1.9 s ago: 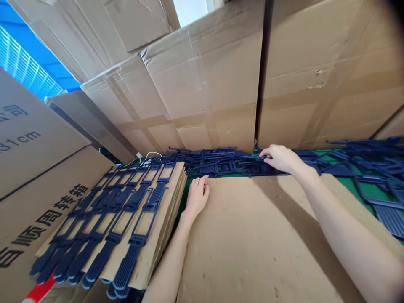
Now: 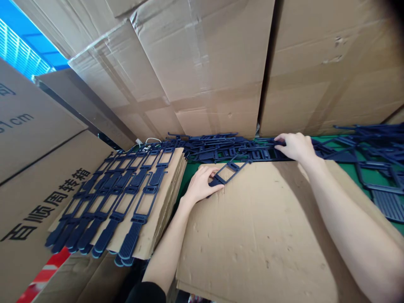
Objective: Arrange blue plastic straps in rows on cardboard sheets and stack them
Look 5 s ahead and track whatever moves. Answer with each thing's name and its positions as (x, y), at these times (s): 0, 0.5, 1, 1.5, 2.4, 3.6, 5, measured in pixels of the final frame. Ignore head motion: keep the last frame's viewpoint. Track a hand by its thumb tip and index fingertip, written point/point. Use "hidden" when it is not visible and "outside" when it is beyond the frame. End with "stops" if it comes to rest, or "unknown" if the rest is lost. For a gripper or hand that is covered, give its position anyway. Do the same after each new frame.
blue plastic strap: (225, 174) (220, 189) (215, 184) (211, 185) (208, 184) (205, 192) (208, 187)
blue plastic strap: (281, 150) (282, 126) (282, 134) (279, 133) (236, 147) (211, 180) (208, 246)
left hand: (223, 186)/(221, 172) (222, 184)/(220, 183) (211, 175)/(209, 168) (204, 176)/(207, 163) (202, 175)/(206, 160) (210, 176)/(217, 172) (208, 173)/(210, 171)
right hand: (276, 144)/(275, 140) (284, 118)/(284, 114) (282, 111)/(283, 108) (283, 110)/(283, 108) (242, 133)/(247, 133) (214, 158)/(213, 157) (214, 213)/(209, 217)

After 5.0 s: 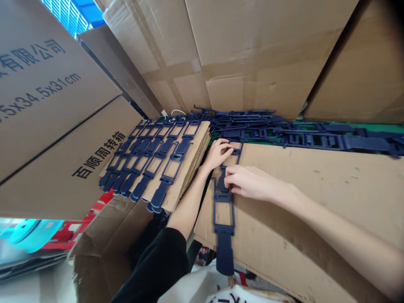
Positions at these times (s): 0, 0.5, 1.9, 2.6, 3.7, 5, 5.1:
blue plastic strap: (223, 214) (217, 210) (212, 203) stops
blue plastic strap: hidden hidden hidden hidden (300, 137) (272, 162) (267, 161)
blue plastic strap: hidden hidden hidden (311, 136) (324, 122) (303, 133) (320, 139)
right hand: (234, 187)/(229, 190) (232, 193)/(232, 190) (254, 152)/(254, 152) (306, 131)/(306, 127) (319, 120)/(315, 119) (301, 126)/(305, 126) (308, 127)/(312, 125)

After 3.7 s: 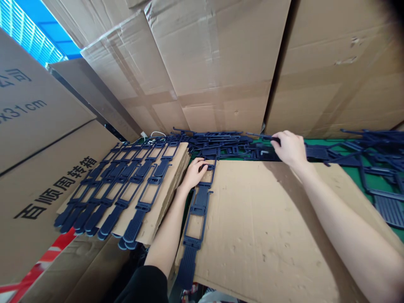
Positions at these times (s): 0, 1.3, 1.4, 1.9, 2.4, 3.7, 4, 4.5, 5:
blue plastic strap: (264, 153) (245, 177) (241, 177) (241, 177) (238, 179) (232, 178) (231, 178) (229, 178) (228, 178)
blue plastic strap: (278, 141) (262, 152) (274, 156) (267, 180) stops
right hand: (274, 140)/(272, 139) (260, 146)/(264, 145) (265, 147)/(269, 144) (254, 169)/(264, 169) (248, 176)/(243, 178) (235, 168)/(235, 170) (236, 168)/(236, 171) (234, 169)/(236, 173) (233, 170)/(233, 173)

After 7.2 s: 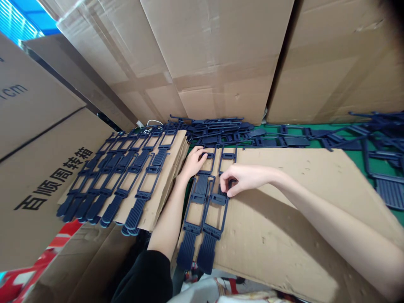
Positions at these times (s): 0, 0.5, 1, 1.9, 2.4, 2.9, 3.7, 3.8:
blue plastic strap: (215, 216) (219, 223) (220, 225) (222, 226) (221, 222) stops
right hand: (231, 195)/(225, 196) (238, 195)/(231, 203) (238, 181)/(228, 181) (239, 185)/(241, 188) (239, 184)/(241, 186) (235, 185)/(241, 187) (237, 184)/(239, 186) (239, 185)/(241, 186)

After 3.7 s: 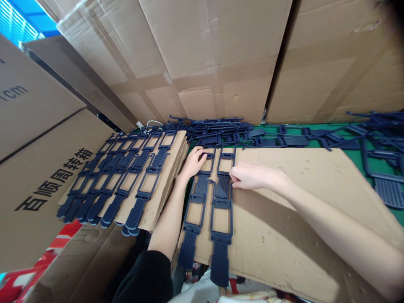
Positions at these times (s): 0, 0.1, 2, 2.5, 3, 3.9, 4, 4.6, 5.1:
blue plastic strap: (279, 140) (279, 140) hidden (271, 136) (275, 134) (273, 134) (276, 132) (273, 114) (268, 89)
left hand: (205, 155)/(209, 153) (206, 155)/(209, 153) (205, 155)/(208, 153) (205, 154)/(208, 153) (224, 168)/(230, 159) (236, 192)/(242, 168) (236, 192)/(242, 168) (236, 185)/(238, 158) (229, 167)/(231, 166)

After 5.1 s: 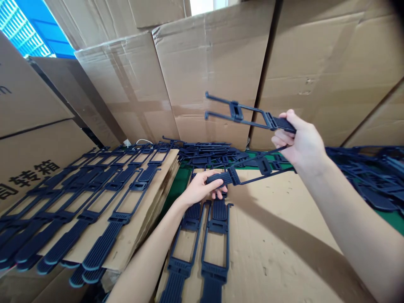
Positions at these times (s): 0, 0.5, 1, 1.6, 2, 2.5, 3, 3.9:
blue plastic strap: (254, 117) (269, 160) stops
blue plastic strap: (248, 174) (244, 174) (225, 152) (244, 176) (245, 184) (244, 188) stops
left hand: (225, 181)/(225, 183) (222, 179)/(221, 182) (213, 167)/(214, 169) (231, 204)/(233, 182) (233, 222)/(232, 186) unknown
right hand: (288, 108)/(286, 117) (300, 149)/(301, 149) (255, 139)/(263, 152) (244, 164)/(247, 173) (255, 177)/(260, 182) (251, 188)/(250, 192) (248, 185)/(249, 190) (273, 167)/(275, 169)

